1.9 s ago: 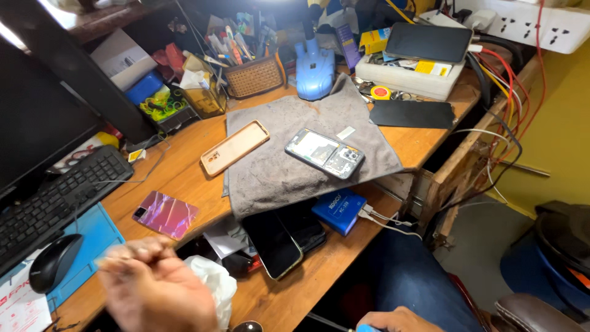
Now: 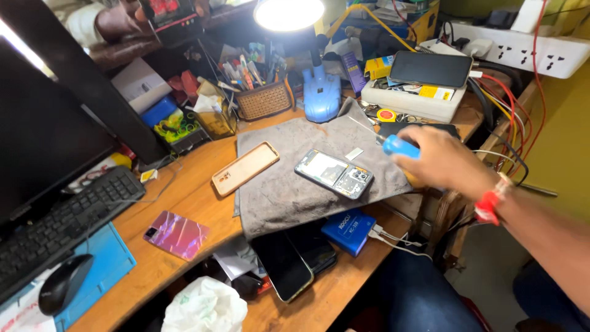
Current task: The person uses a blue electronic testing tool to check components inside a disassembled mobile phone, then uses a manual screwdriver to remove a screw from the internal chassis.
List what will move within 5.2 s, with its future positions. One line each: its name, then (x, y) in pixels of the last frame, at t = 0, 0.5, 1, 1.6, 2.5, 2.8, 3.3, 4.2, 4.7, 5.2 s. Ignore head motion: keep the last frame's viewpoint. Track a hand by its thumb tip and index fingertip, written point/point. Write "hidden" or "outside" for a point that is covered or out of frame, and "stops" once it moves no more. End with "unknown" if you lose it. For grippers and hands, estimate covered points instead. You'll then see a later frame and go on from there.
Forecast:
disassembled mobile phone: (334, 174) (334, 174) (332, 176) (372, 300) (308, 171) (317, 163) (314, 171) stops
right hand: (394, 161)/(401, 138) (352, 155)/(359, 137) (337, 191)/(341, 145) (403, 288)/(361, 266) (356, 139)/(348, 139) (337, 163)/(324, 131) (332, 185)/(319, 147) (322, 175)/(327, 120) (325, 167)/(332, 115) (325, 151)/(325, 111)

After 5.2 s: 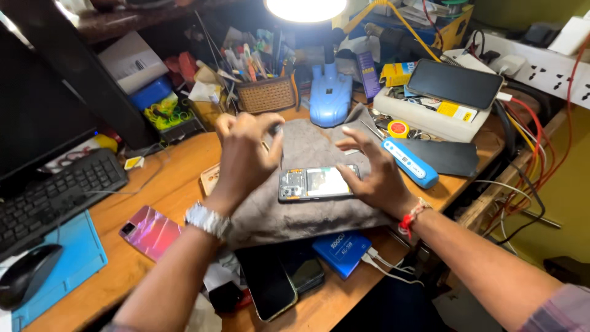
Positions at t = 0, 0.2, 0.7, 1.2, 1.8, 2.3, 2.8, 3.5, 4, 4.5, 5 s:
black manual screwdriver: (273, 136) (288, 161) (289, 132) (286, 139) (283, 145) (279, 149) stops
left hand: (280, 133)/(281, 122) (289, 151)/(283, 135) (263, 170)/(262, 166) (271, 172)/(275, 165) (273, 174)/(277, 167) (278, 178)/(280, 169) (278, 177)/(280, 169) (278, 176)/(279, 167) (278, 173)/(279, 166) stops
right hand: (335, 169)/(341, 125) (300, 166)/(294, 121) (288, 127)/(284, 104) (287, 140)/(281, 116) (283, 145)/(275, 123) (281, 147)/(266, 132) (280, 147)/(268, 131) (278, 139)/(268, 128) (279, 139)/(271, 127) (277, 143)/(271, 131) (278, 144)/(270, 129)

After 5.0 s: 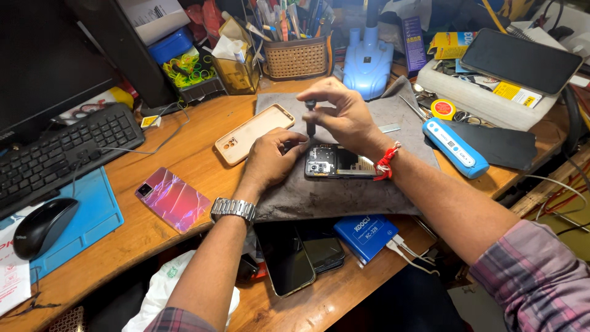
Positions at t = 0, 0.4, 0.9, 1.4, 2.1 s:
left hand: (306, 146)/(305, 139) (308, 149)/(305, 142) (290, 133)/(285, 142) (296, 138)/(294, 138) (301, 147)/(304, 144)
right hand: (308, 115)/(301, 97) (313, 108)/(310, 81) (315, 107)/(313, 88) (310, 114)/(304, 96) (308, 117)/(299, 100)

